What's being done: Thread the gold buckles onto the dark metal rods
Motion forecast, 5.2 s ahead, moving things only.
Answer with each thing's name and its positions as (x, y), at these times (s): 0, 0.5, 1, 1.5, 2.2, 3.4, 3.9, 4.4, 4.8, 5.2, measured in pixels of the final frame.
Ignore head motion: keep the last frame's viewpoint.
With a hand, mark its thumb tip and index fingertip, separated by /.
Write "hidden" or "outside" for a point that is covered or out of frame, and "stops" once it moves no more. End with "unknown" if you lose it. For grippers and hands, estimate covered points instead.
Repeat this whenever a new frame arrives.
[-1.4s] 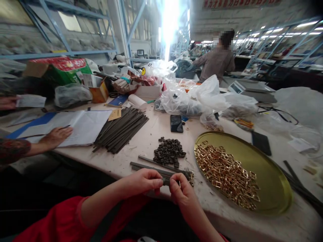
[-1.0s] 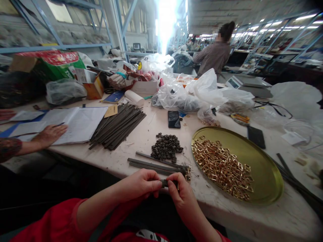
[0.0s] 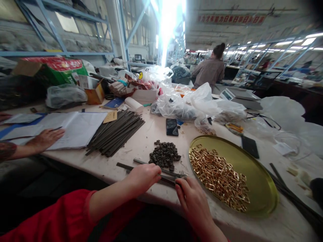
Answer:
bundle of dark straps with gold buckles: (163, 173) (160, 172) (147, 177) (218, 214) (312, 232) hidden hidden hidden (288, 193) (288, 193)
dark slotted strap: hidden hidden hidden hidden hidden hidden hidden (122, 123) (157, 161) (153, 181)
left hand: (161, 179)/(158, 181) (158, 179)/(159, 174) (162, 184)/(162, 184) (202, 219)/(199, 216) unknown
right hand: (174, 187)/(173, 180) (177, 184)/(169, 175) (177, 182)/(172, 185) (222, 228)/(229, 209) outside unknown

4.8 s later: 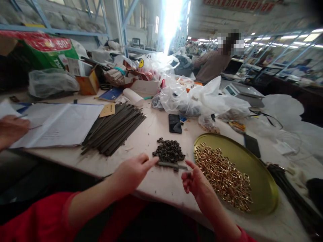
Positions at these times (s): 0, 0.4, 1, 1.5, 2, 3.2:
dark slotted strap: (164, 164) (160, 186) (158, 180) (166, 198) (162, 191) (167, 206)
small dark keeper loop: hidden (178, 168) (179, 166) (181, 187) (186, 188) (173, 206)
left hand: (145, 163)/(156, 155) (160, 189)/(165, 191) (158, 185)/(165, 180) (168, 204)/(173, 201) (160, 195)/(166, 187) (168, 208)/(165, 221)
right hand: (190, 169)/(184, 165) (181, 174)/(178, 173) (180, 173)/(178, 176) (184, 185)/(179, 180) (189, 187)/(188, 183) (175, 208)/(174, 202)

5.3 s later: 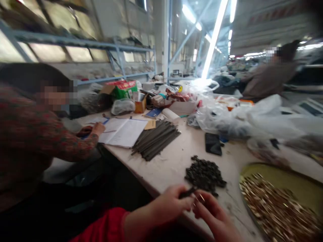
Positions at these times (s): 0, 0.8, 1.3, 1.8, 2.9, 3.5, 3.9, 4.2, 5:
dark slotted strap: (185, 194) (191, 189) (196, 195) (193, 189) (192, 190) (194, 192) (200, 194) (203, 194) (198, 201)
gold buckle: (198, 198) (203, 198) (201, 209) (194, 203) (209, 192) (203, 193) (200, 194) (202, 194) (199, 203)
left hand: (197, 202)/(196, 205) (202, 196)/(197, 201) (206, 207)/(196, 209) (204, 197)/(194, 203) (191, 194)/(190, 202) (193, 196)/(193, 206) (200, 198)/(198, 208) (204, 199)/(203, 211) (198, 207)/(198, 214)
right hand: (197, 198)/(193, 192) (202, 199)/(200, 201) (204, 211)/(202, 210) (193, 206)/(192, 204) (213, 190)/(210, 185) (206, 198)/(204, 190) (203, 194)/(203, 192) (205, 196)/(203, 193) (201, 202)/(199, 197)

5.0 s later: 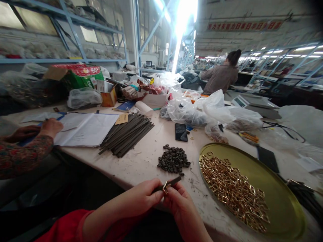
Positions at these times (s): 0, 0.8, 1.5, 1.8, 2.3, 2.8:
dark slotted strap: (165, 186) (168, 180) (163, 192) (164, 189) (165, 179) (164, 180)
gold buckle: (165, 188) (166, 183) (165, 193) (166, 189) (167, 179) (167, 178)
left hand: (164, 192)/(164, 198) (165, 183)/(163, 189) (167, 193)/(163, 201) (165, 189)/(163, 197) (169, 182)/(167, 187) (166, 181)/(165, 189)
right hand: (166, 186)/(165, 183) (170, 180)/(170, 183) (169, 198)/(165, 199) (168, 193)/(167, 196) (170, 181)/(172, 181) (172, 186)/(168, 182)

